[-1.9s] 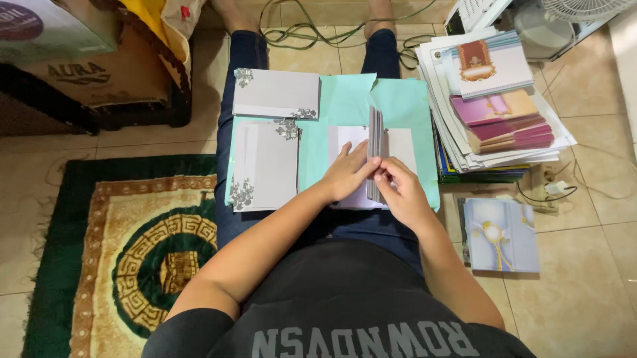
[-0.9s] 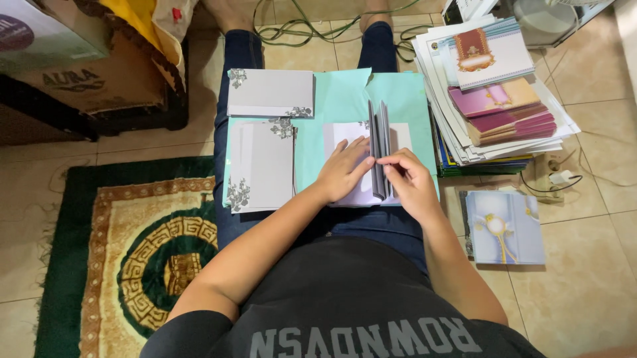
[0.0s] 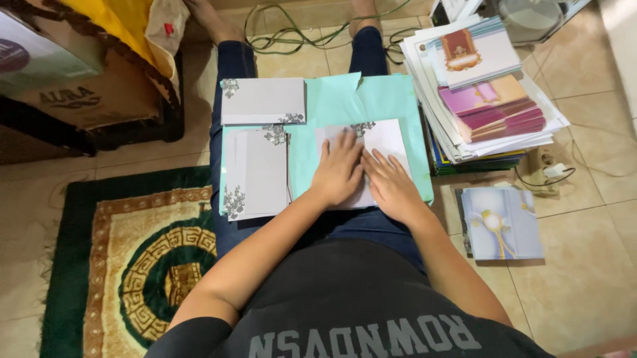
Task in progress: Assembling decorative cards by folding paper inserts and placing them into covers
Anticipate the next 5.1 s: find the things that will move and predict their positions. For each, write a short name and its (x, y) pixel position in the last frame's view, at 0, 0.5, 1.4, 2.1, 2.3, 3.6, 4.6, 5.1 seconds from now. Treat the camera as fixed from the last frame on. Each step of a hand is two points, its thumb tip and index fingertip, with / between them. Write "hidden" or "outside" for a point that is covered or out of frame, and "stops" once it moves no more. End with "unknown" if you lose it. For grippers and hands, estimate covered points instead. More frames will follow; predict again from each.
left hand: (362, 167)/(362, 145) (359, 160)/(360, 135) (357, 150)/(355, 125) (356, 150)/(354, 125) (356, 150)/(354, 124) (357, 149)/(353, 124) (356, 150)/(355, 128) (360, 147)/(357, 123)
right hand: (371, 181)/(360, 161) (369, 166)/(360, 142) (371, 175)/(365, 148) (370, 173)/(362, 148) (375, 194)/(361, 166) (372, 196)/(366, 168) (368, 155)/(360, 129) (373, 198)/(363, 172)

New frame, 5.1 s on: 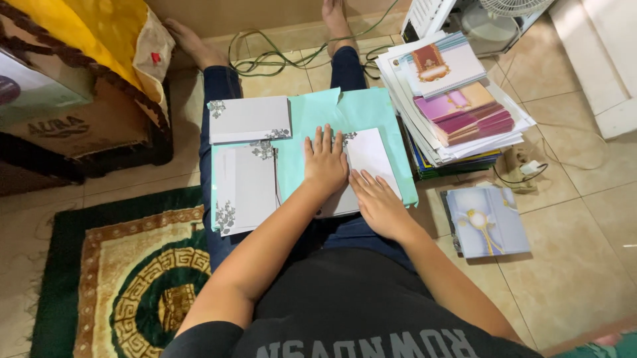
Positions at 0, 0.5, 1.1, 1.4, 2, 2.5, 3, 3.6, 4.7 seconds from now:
grey floral card: (330, 175) (331, 177) (331, 177) (331, 176) (321, 183) (249, 185) stops
left hand: (344, 155)/(340, 134) (343, 178)/(338, 153) (342, 175)/(334, 149) (345, 175)/(338, 151) (309, 217)/(338, 193) (291, 226)/(283, 200) (357, 188)/(354, 161) (357, 170)/(350, 158) (353, 168)/(352, 154)
right hand: (360, 203)/(349, 179) (353, 172)/(340, 151) (349, 159)/(336, 137) (360, 186)/(350, 165) (367, 172)/(361, 171) (367, 172)/(362, 172) (374, 176)/(374, 163) (364, 172)/(361, 160) (359, 183)/(354, 161)

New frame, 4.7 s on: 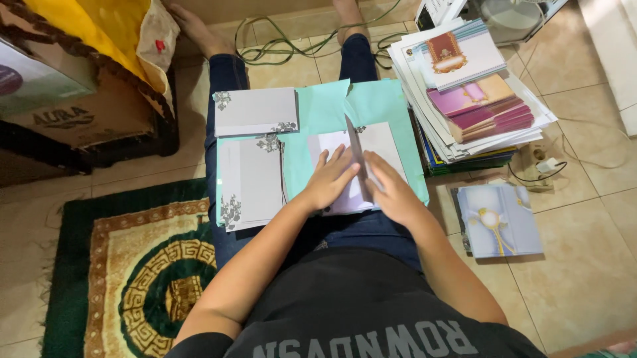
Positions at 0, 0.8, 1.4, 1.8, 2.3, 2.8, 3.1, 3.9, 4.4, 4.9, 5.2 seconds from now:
left hand: (362, 165)/(361, 149) (353, 158)/(353, 134) (350, 156)/(345, 132) (350, 157)/(345, 133) (350, 156)/(346, 133) (351, 157)/(345, 133) (352, 157)/(345, 133) (350, 156)/(345, 132) (350, 156)/(345, 133) (353, 156)/(354, 132) (353, 152)/(352, 130)
right hand: (366, 180)/(362, 157) (368, 187)/(358, 163) (372, 199)/(361, 170) (361, 153)/(353, 130) (368, 179)/(355, 156) (370, 190)/(358, 165) (366, 176)/(357, 152) (368, 184)/(361, 159) (364, 165)/(358, 141) (368, 188)/(362, 163) (366, 168)/(358, 145)

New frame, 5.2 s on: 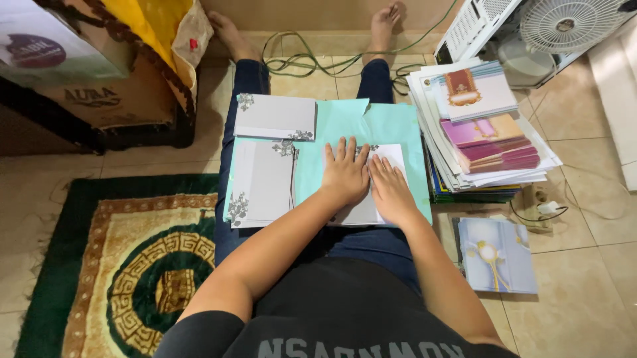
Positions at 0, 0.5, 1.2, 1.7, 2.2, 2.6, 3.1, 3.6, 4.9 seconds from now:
grey floral card: (350, 184) (348, 185) (345, 181) (337, 186) (262, 183) stops
grey floral card: hidden hidden hidden (362, 188) (362, 188) (362, 188) (365, 184) (357, 185) (349, 184)
left hand: (365, 168)/(366, 147) (364, 168)/(358, 145) (375, 211)/(373, 176) (327, 216)/(359, 194) (277, 228)/(284, 204) (365, 214)/(373, 194) (377, 202)/(376, 178) (370, 172)/(370, 165) (365, 180)/(367, 158)
right hand: (374, 185)/(370, 162) (375, 201)/(371, 175) (381, 166)/(375, 148) (376, 164)/(374, 149) (375, 164)/(373, 151) (381, 165)/(378, 155) (400, 183)/(407, 177) (380, 188)/(372, 177) (378, 215)/(366, 188)

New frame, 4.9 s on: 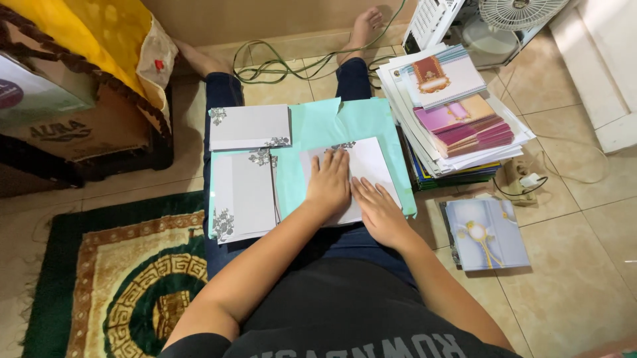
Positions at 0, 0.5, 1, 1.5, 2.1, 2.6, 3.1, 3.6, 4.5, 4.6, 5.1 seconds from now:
left hand: (347, 177)/(347, 155) (341, 173)/(336, 151) (342, 173)/(335, 150) (341, 173)/(335, 150) (344, 168)/(340, 147) (341, 167)/(334, 146) (339, 167)/(333, 145) (338, 166)/(332, 145) (341, 166)/(332, 145) (341, 166)/(333, 145) (346, 191)/(343, 164)
right hand: (364, 210)/(349, 185) (351, 171)/(339, 149) (357, 187)/(349, 164) (358, 195)/(346, 172) (356, 184)/(347, 160) (353, 174)/(343, 151) (364, 205)/(348, 184) (355, 179)/(339, 157) (356, 188)/(348, 164) (362, 205)/(354, 179) (349, 163)/(339, 143)

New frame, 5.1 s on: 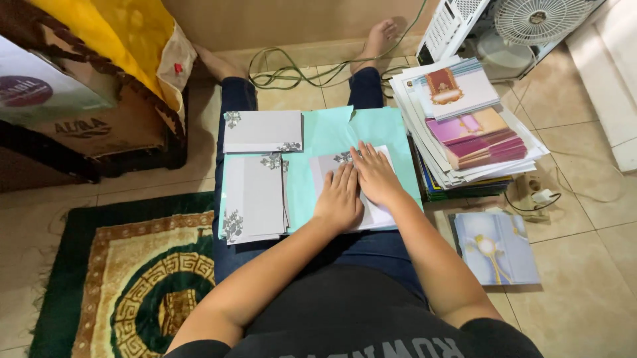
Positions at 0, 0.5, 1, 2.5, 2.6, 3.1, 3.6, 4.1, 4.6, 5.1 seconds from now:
grey floral card: (337, 189) (341, 191) (340, 192) (340, 191) (339, 197) (274, 191) (256, 199) stops
left hand: (357, 198)/(355, 171) (356, 193)/(352, 170) (355, 193)/(350, 169) (368, 226)/(367, 192) (359, 246)/(365, 202) (294, 238)/(307, 220) (309, 258)/(307, 256) (349, 226)/(348, 221) (375, 211)/(371, 184) (359, 190)/(365, 177)
right hand: (360, 170)/(351, 150) (373, 212)/(357, 187) (360, 178)/(353, 155) (380, 184)/(372, 185) (379, 184)/(373, 186) (379, 187)/(372, 188) (376, 187)/(370, 190) (378, 189)/(373, 190) (401, 199)/(408, 187) (359, 216)/(360, 200)

